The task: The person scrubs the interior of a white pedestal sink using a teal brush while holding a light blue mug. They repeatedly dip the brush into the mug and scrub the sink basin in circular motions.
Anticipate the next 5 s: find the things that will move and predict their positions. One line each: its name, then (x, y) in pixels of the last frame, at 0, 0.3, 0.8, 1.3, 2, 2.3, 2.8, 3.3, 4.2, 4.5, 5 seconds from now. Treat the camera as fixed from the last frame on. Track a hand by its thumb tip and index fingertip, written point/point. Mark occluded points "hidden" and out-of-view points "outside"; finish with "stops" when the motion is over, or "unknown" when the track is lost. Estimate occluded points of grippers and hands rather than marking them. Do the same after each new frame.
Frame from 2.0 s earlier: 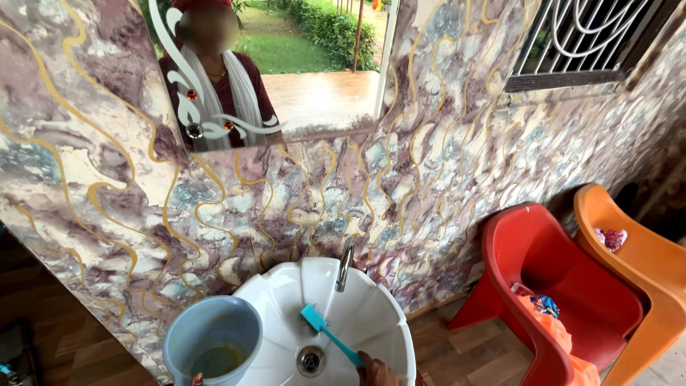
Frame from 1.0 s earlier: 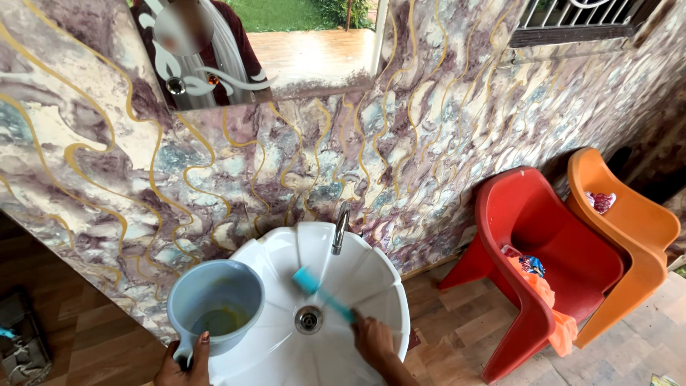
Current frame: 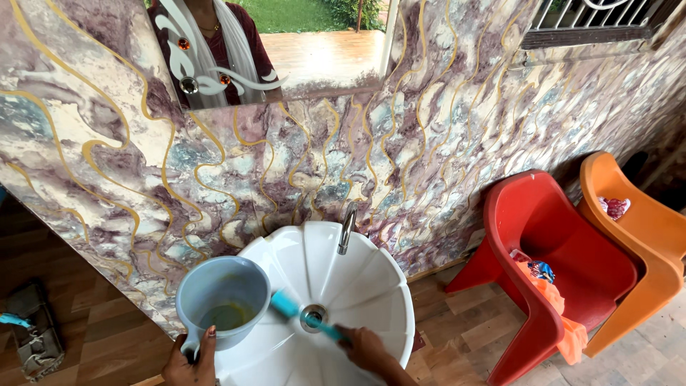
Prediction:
teal scrub brush: (308, 320) (334, 298) (347, 289) (351, 296) (359, 295) (325, 358) (342, 359) (335, 329) (313, 313) (323, 299) (340, 280)
right hand: (341, 342)/(338, 324) (354, 332)/(358, 312) (364, 328)/(368, 308) (373, 330)/(376, 307) (380, 329)/(383, 307) (367, 369)/(354, 351) (382, 363)/(373, 351) (366, 346)/(362, 334) (344, 337)/(341, 318) (347, 329)/(347, 308) (353, 316)/(356, 296)

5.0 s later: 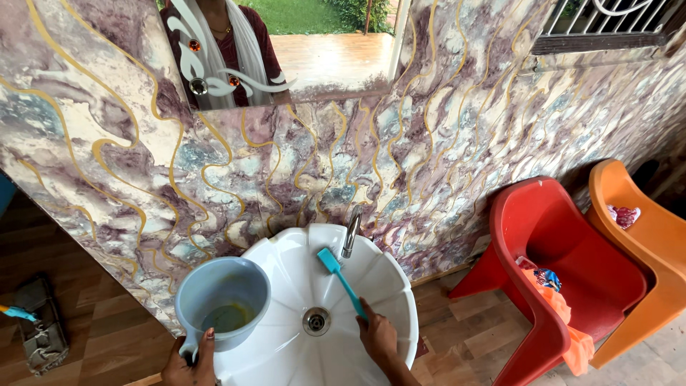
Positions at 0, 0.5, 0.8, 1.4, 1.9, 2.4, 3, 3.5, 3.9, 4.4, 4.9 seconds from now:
teal scrub brush: (344, 282) (339, 288) (311, 326) (313, 320) (334, 292) (348, 282) (345, 284) (323, 306) (304, 331) (340, 292) (351, 282)
right hand: (356, 319)/(360, 299) (356, 324)/(360, 305) (340, 348)/(336, 327) (342, 345)/(338, 324) (351, 328)/(353, 308) (359, 322)/(364, 301) (358, 324)/(362, 302) (346, 333)/(345, 312) (339, 351)/(332, 331) (354, 328)/(354, 307) (363, 320)/(366, 301)

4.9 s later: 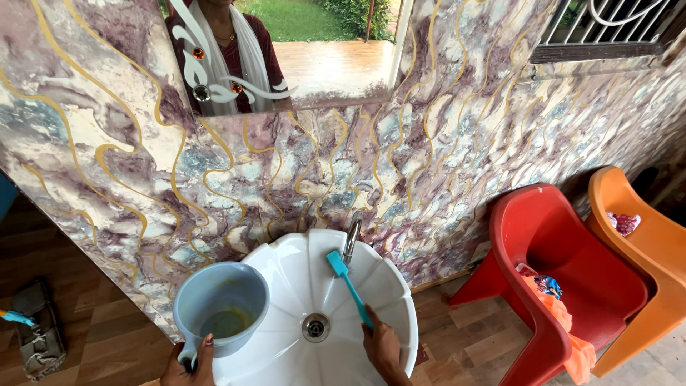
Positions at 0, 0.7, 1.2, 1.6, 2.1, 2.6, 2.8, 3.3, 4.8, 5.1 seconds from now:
teal scrub brush: (350, 287) (342, 287) (349, 285) (305, 345) (305, 339) (330, 308) (301, 346) (309, 332) (330, 348) (350, 330)
right hand: (363, 326)/(365, 306) (358, 330)/(359, 306) (362, 328)/(364, 306) (342, 360)/(332, 340) (340, 354)/(334, 337) (351, 338)/(350, 321) (340, 356)/(333, 344) (344, 349)/(340, 335) (367, 364)/(358, 348) (378, 356)/(373, 339)

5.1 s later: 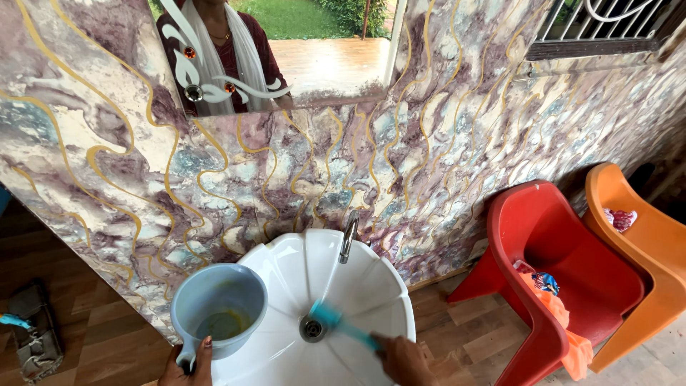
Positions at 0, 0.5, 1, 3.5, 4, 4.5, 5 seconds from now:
teal scrub brush: (347, 329) (362, 303) (338, 306) (352, 288) (327, 313) (314, 324) (305, 338)
right hand: (376, 355)/(371, 337) (385, 340)/(384, 322) (364, 338)/(362, 317) (366, 328)/(368, 307) (356, 338)/(353, 318) (350, 349)/(341, 326) (346, 357)/(335, 338)

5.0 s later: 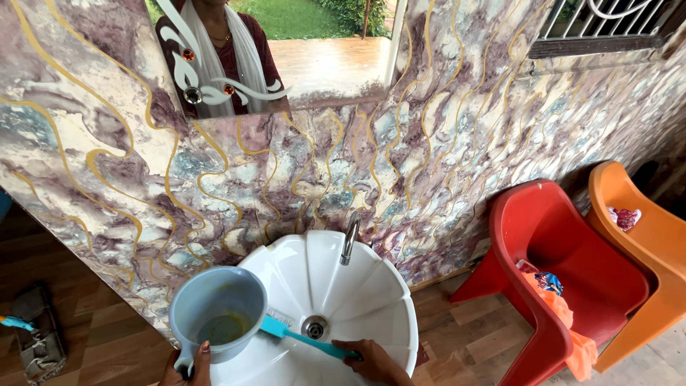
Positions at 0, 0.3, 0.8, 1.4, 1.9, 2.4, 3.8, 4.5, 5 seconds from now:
teal scrub brush: (307, 340) (349, 291) (325, 314) (312, 325) (306, 345) (314, 322) (307, 334) (309, 333) (300, 353)
right hand: (347, 359)/(337, 339) (365, 331)/(365, 309) (355, 345)/(347, 322) (348, 353)/(338, 332) (345, 362)/(331, 342) (350, 354)/(339, 331) (346, 353)/(337, 334) (349, 346)/(342, 331) (342, 360)/(339, 345)

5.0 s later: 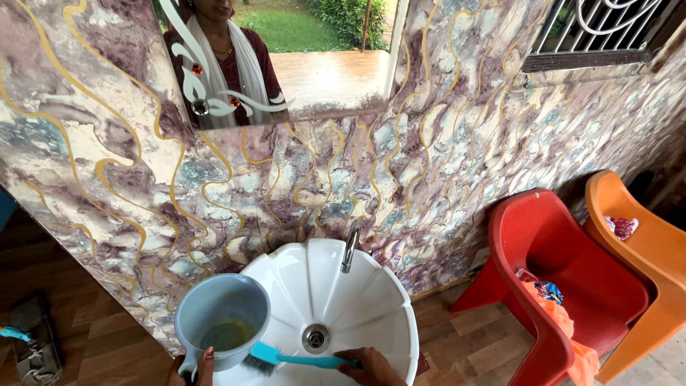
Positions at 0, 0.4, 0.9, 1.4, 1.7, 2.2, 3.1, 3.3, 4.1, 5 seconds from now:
teal scrub brush: (299, 360) (336, 314) (343, 306) (326, 323) (327, 316) (345, 296) (305, 354) (329, 312) (340, 306) (304, 354)
right hand: (341, 367)/(338, 352) (361, 342)/(363, 330) (364, 338)/(365, 319) (355, 347)/(353, 328) (352, 345)/(351, 326) (360, 331)/(363, 313) (338, 371)/(331, 353) (354, 346)/(355, 325) (355, 344)/(358, 324) (336, 371)/(331, 350)

